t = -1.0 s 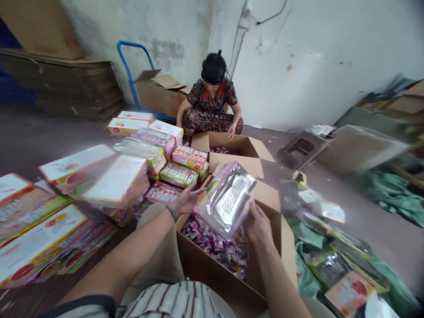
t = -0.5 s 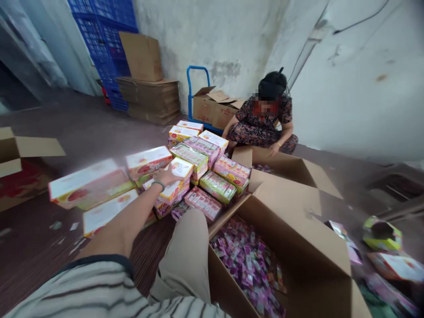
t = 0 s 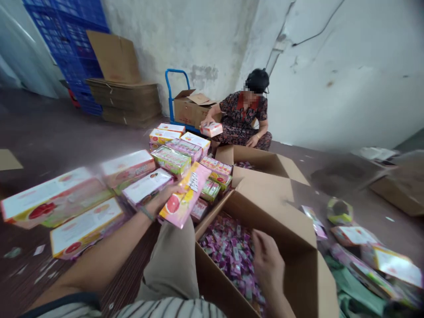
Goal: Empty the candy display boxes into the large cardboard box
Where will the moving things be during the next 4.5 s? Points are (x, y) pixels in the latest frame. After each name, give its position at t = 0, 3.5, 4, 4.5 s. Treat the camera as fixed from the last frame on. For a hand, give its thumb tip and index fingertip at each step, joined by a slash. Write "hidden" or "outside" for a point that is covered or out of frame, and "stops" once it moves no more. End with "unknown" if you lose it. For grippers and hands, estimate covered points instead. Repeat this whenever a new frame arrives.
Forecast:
pink and yellow candy display box: (185, 194) (302, 197) hidden hidden
peach and red candy display box: (198, 209) (198, 209) (189, 199) (185, 194)
left hand: (184, 193)/(190, 184) (178, 213)/(191, 198) (180, 214)/(192, 197) (179, 207)/(179, 195)

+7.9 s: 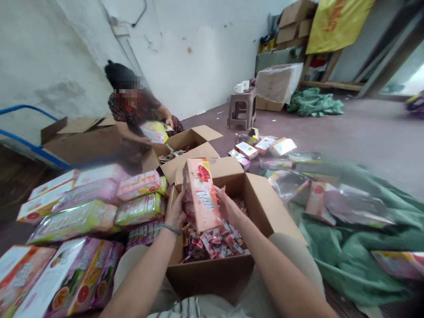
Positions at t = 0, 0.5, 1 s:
peach and red candy display box: (201, 194) (200, 194) (208, 203)
left hand: (187, 189)/(192, 188) (169, 185)/(179, 185) (180, 212)/(182, 207)
right hand: (216, 194)/(208, 187) (216, 211)/(216, 188) (242, 181)/(229, 181)

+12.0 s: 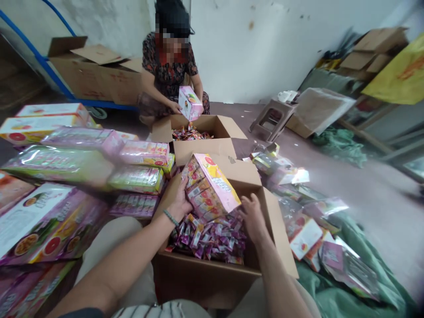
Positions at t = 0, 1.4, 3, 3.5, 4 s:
green candy display box: (136, 179) (136, 179) (138, 176) (192, 191) (213, 209)
left hand: (194, 176)/(199, 176) (196, 175)/(201, 169) (138, 177)/(141, 180) (188, 188)/(185, 179) (211, 199)/(219, 195)
right hand: (247, 200)/(250, 196) (249, 193)/(249, 185) (246, 197)/(241, 197) (215, 193)/(209, 190) (232, 198)/(230, 199)

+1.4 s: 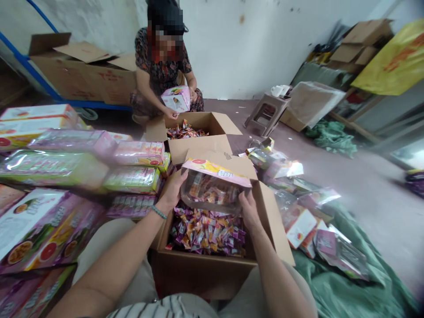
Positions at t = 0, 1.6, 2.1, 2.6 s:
green candy display box: (131, 179) (135, 178) (189, 189) (211, 205)
left hand: (192, 173)/(197, 166) (134, 179)/(138, 182) (185, 186)/(181, 177) (208, 196)/(216, 191)
right hand: (246, 188)/(246, 180) (244, 192)/(238, 192) (212, 189)/(206, 187) (229, 193)/(227, 194)

